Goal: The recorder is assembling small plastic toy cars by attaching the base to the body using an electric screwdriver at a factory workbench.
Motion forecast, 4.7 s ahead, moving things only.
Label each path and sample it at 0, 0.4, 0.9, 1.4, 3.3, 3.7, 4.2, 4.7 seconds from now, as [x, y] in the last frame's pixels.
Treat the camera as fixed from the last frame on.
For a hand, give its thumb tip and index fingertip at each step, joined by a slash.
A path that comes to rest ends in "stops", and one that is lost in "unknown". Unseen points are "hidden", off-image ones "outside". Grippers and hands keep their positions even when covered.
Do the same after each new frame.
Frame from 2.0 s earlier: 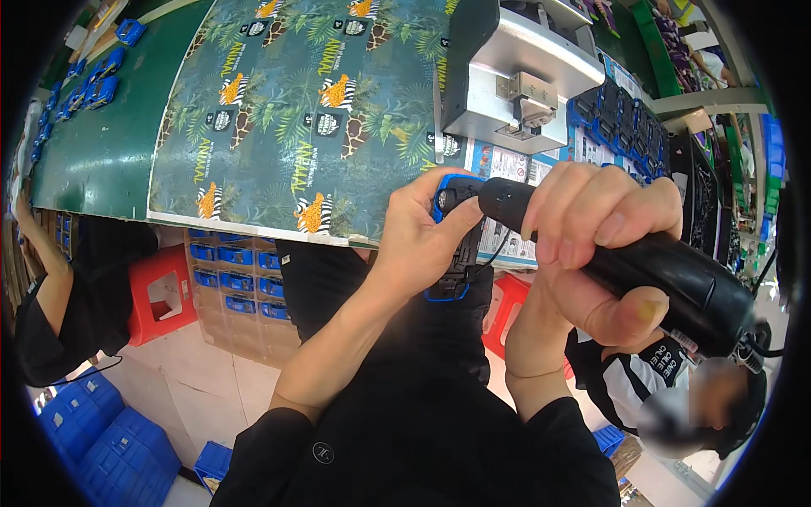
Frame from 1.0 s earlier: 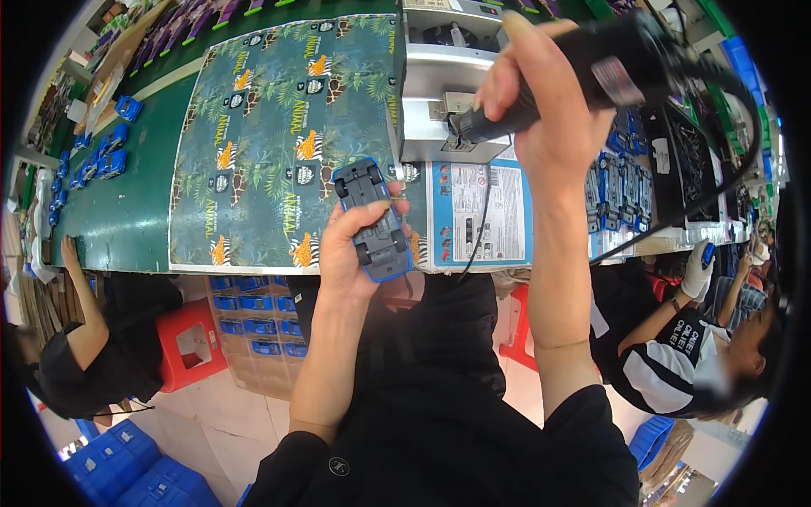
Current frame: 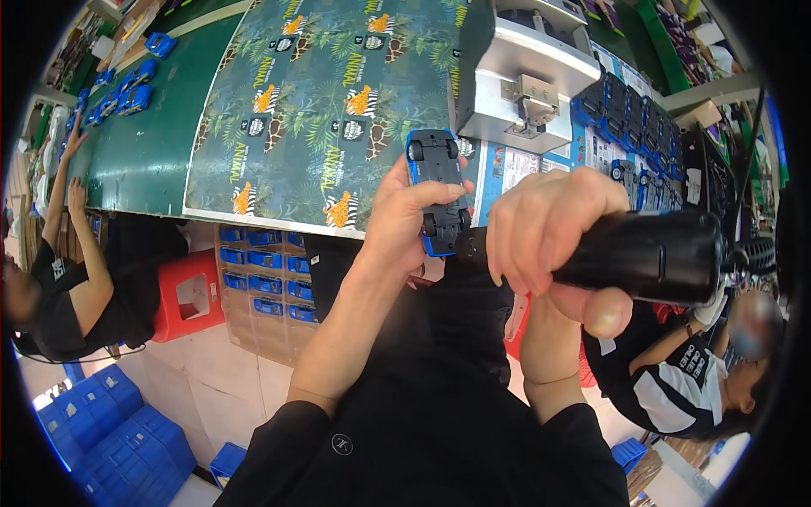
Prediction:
black electric screwdriver: [602, 253] [604, 252] [661, 269] [604, 236] [670, 118] [645, 76] [690, 230] [633, 263]
blue toy car with black base: [438, 193] [437, 190] [388, 150] [129, 127] stops
left hand: [456, 190]/[449, 152] [458, 188]/[452, 151] [441, 192]/[433, 111] [235, 178]/[198, 128] [474, 180]/[475, 176] [488, 186]/[487, 177] [492, 191]/[491, 183] [492, 192]/[491, 184]
right hand: [604, 336]/[559, 239] [610, 355]/[562, 256] [694, 328]/[663, 260] [654, 241]/[614, 212] [621, 61]/[626, 74] [598, 21]/[602, 47] [737, 223]/[700, 183] [642, 292]/[626, 217]

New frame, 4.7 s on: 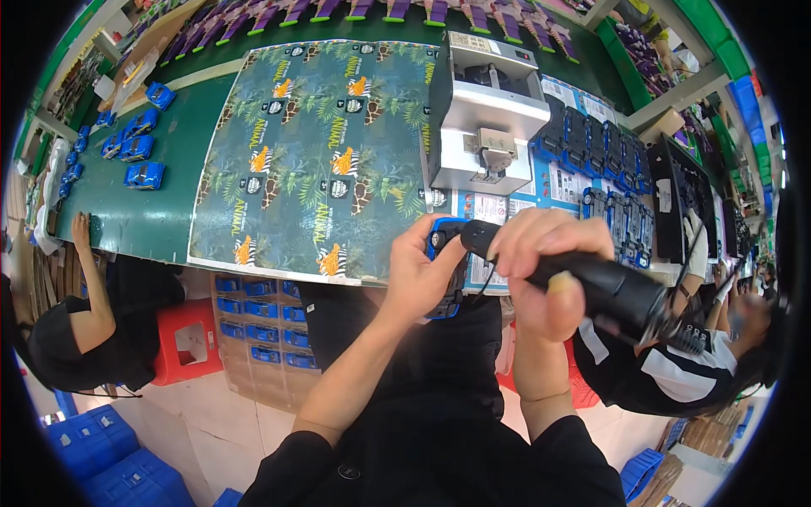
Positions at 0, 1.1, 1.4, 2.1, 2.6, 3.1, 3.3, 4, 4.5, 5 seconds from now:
black electric screwdriver: [570, 276] [619, 165] [582, 126] [583, 246] [566, 251] [640, 218] [607, 158] [557, 248] [504, 260] [498, 269]
blue toy car with black base: [446, 267] [444, 263] [442, 265] [447, 263] [444, 266] [394, 229] [392, 226] [395, 221] [402, 221] [406, 222]
left hand: [463, 234]/[462, 227] [462, 232]/[461, 226] [460, 232]/[458, 226] [463, 233]/[460, 224] [460, 233]/[457, 222] [386, 194]/[393, 179] [403, 220]/[392, 180] [411, 217]/[395, 181] [418, 218]/[403, 184] [421, 218]/[411, 187]
right hand: [578, 297]/[564, 240] [641, 137]/[625, 124] [512, 105]/[531, 107] [579, 256]/[579, 220] [533, 279]/[540, 235] [685, 227]/[643, 189] [602, 128]/[589, 126] [594, 253]/[555, 219] [472, 319]/[485, 260] [486, 318]/[485, 263]

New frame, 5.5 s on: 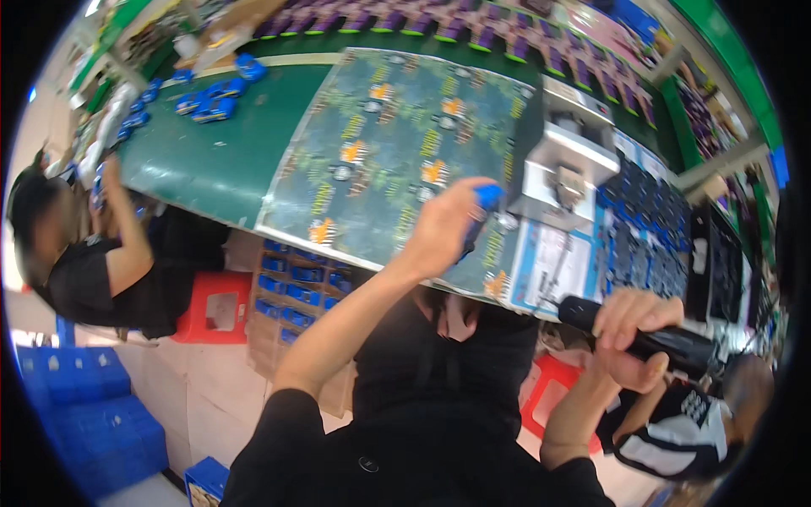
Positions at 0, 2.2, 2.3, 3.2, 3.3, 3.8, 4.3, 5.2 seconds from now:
black electric screwdriver: [636, 333] [705, 324] [704, 312] [682, 221] [666, 214] [663, 199] [667, 227] [624, 269]
blue toy car with black base: hidden [523, 255] [513, 253] [502, 259] [505, 261] [505, 261] [508, 260] [513, 268]
left hand: [466, 204]/[489, 193] [549, 253]/[542, 233] [526, 237]/[520, 225] [515, 240]/[516, 232] [517, 240]/[518, 232] [518, 243]/[517, 235] [519, 242]/[519, 231] [526, 250]/[526, 235]
right hand: [661, 371]/[649, 322] [734, 351]/[725, 319] [738, 333]/[729, 300] [682, 192]/[678, 189] [667, 187]/[658, 184] [648, 164]/[651, 168] [679, 204]/[658, 197] [630, 273]/[618, 251]

